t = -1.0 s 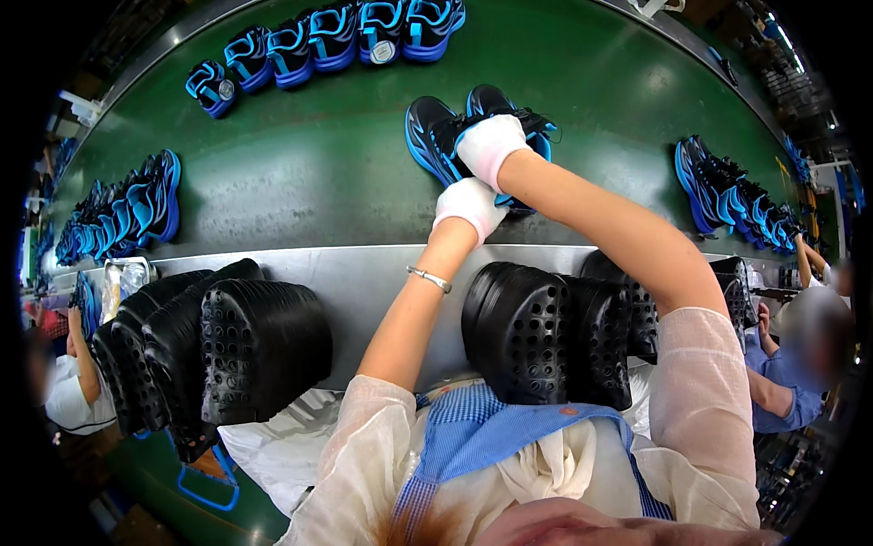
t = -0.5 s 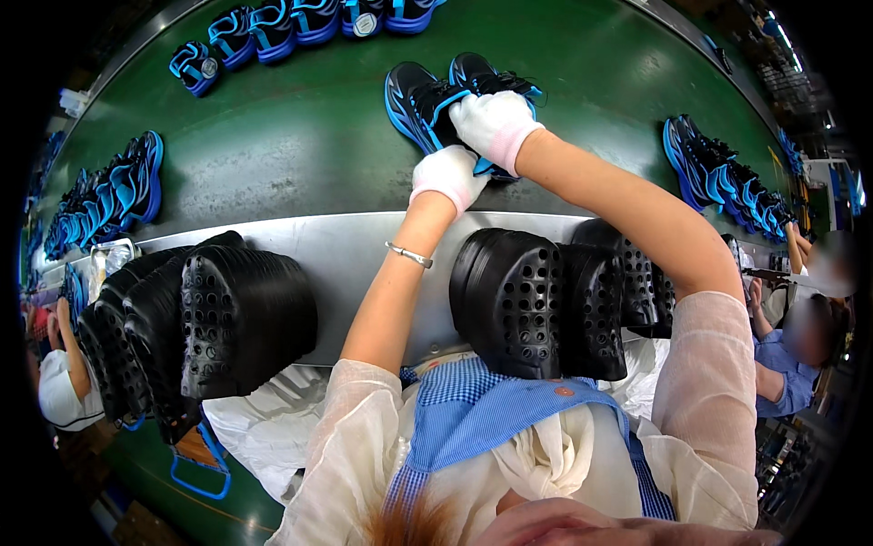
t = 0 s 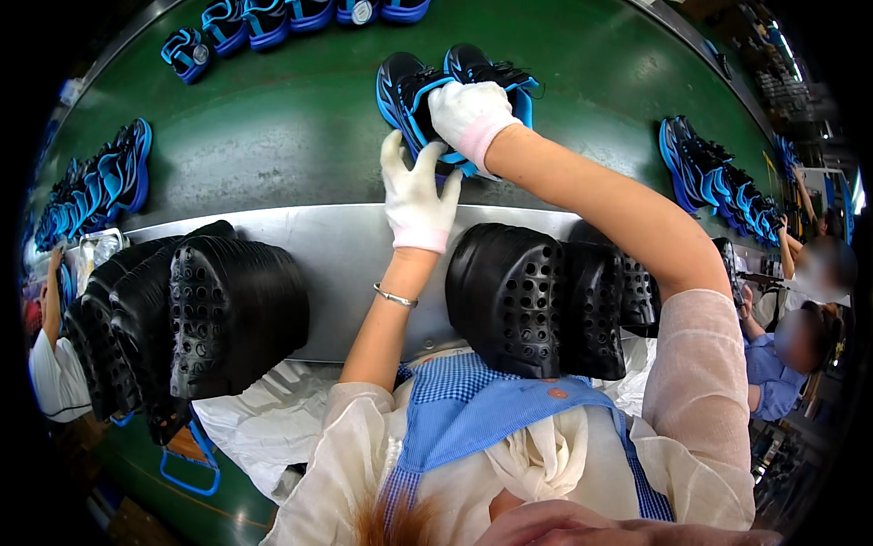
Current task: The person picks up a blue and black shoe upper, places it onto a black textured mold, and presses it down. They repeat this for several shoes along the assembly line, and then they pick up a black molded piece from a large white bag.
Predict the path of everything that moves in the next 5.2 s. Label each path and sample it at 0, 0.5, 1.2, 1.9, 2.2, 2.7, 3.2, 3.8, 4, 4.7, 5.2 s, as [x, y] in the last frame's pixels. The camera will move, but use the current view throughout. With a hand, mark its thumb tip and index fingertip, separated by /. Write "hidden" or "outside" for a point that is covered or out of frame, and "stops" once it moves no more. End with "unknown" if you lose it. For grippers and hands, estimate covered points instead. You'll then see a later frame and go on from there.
black and blue sneaker: [412, 109] [415, 98] [441, 103] [477, 132] [477, 132] [424, 111] [426, 115] [417, 110] [414, 108] [379, 92] [359, 93]
black and blue sneaker: [486, 76] [486, 76] [486, 76] [486, 76] [486, 76] [486, 76] [486, 76] [486, 76] [486, 76] [486, 76] [468, 102]
black perforated shoe insert: hidden hidden hidden [484, 176] [466, 191] [486, 145] hidden hidden hidden hidden hidden
black perforated shoe insert: hidden hidden hidden hidden hidden hidden hidden hidden hidden [757, 302] [733, 281]
left hand: [456, 172]/[437, 147] [461, 169]/[449, 152] [481, 170]/[470, 151] [403, 104]/[460, 99] [403, 108]/[424, 125] [436, 145]/[437, 135] [500, 174]/[488, 157] [494, 178]/[474, 165] [492, 176]/[467, 164] [363, 131]/[356, 82] [484, 139]/[470, 117]
right hand: [455, 125]/[452, 107] [434, 99]/[440, 87] [476, 116]/[479, 110] [558, 179]/[554, 162] [499, 229]/[524, 200] [515, 147]/[542, 145] [458, 120]/[467, 118] [448, 124]/[449, 116] [438, 117]/[439, 99] [765, 272]/[763, 264] [731, 310]/[744, 302]

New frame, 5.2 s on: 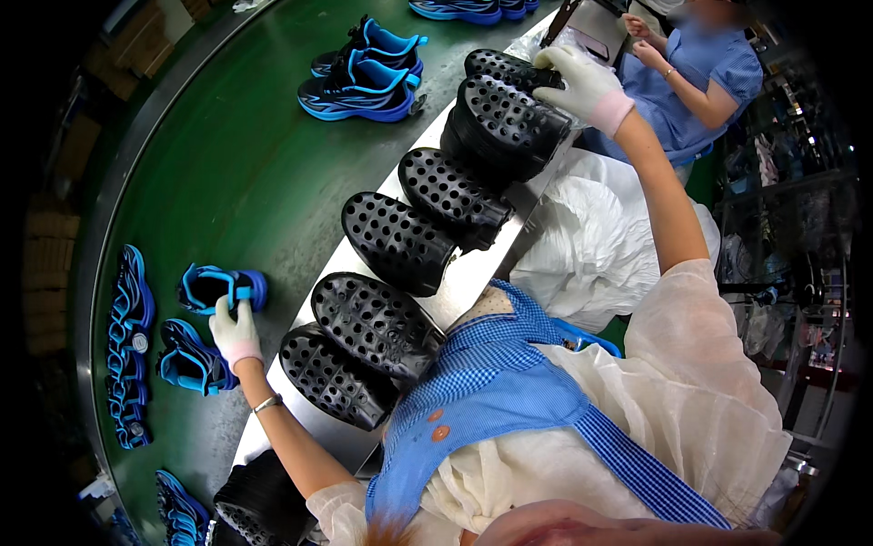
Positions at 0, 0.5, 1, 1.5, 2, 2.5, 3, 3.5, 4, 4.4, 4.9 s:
black and blue sneaker: [222, 289] [251, 254] [226, 252] [226, 252] [233, 259] [240, 255] [233, 265] [242, 268] [234, 280] stops
black perforated shoe insert: [510, 70] [530, 50] [236, 324] [256, 299] [250, 253] hidden hidden hidden hidden hidden hidden
black and blue sneaker: [359, 96] [359, 96] [359, 96] [359, 96] [359, 96] [359, 96] [359, 96] [359, 96] [372, 102] [333, 152] [292, 210]
black and blue sneaker: [372, 53] [372, 53] [372, 53] [372, 53] [372, 53] [372, 53] [372, 53] [372, 53] [367, 63] [337, 106] [315, 164]
left hand: [248, 295]/[234, 291] [275, 281]/[260, 265] [230, 338]/[245, 268] [242, 301]/[264, 271] [291, 267]/[276, 257] [297, 258]/[295, 259] [302, 259]/[294, 268] [286, 276]/[278, 278] [276, 292]/[270, 299] [276, 293]/[271, 300] [264, 297]/[252, 299]
right hand: [543, 90]/[545, 65] [560, 70]/[564, 44] [280, 309]/[246, 276] [278, 286]/[289, 252] [237, 242]/[258, 203] [262, 253]/[264, 243] [253, 263]/[258, 252] [254, 223]/[267, 207] [390, 76]/[402, 51] [336, 133]/[351, 118] [347, 111]/[342, 96]

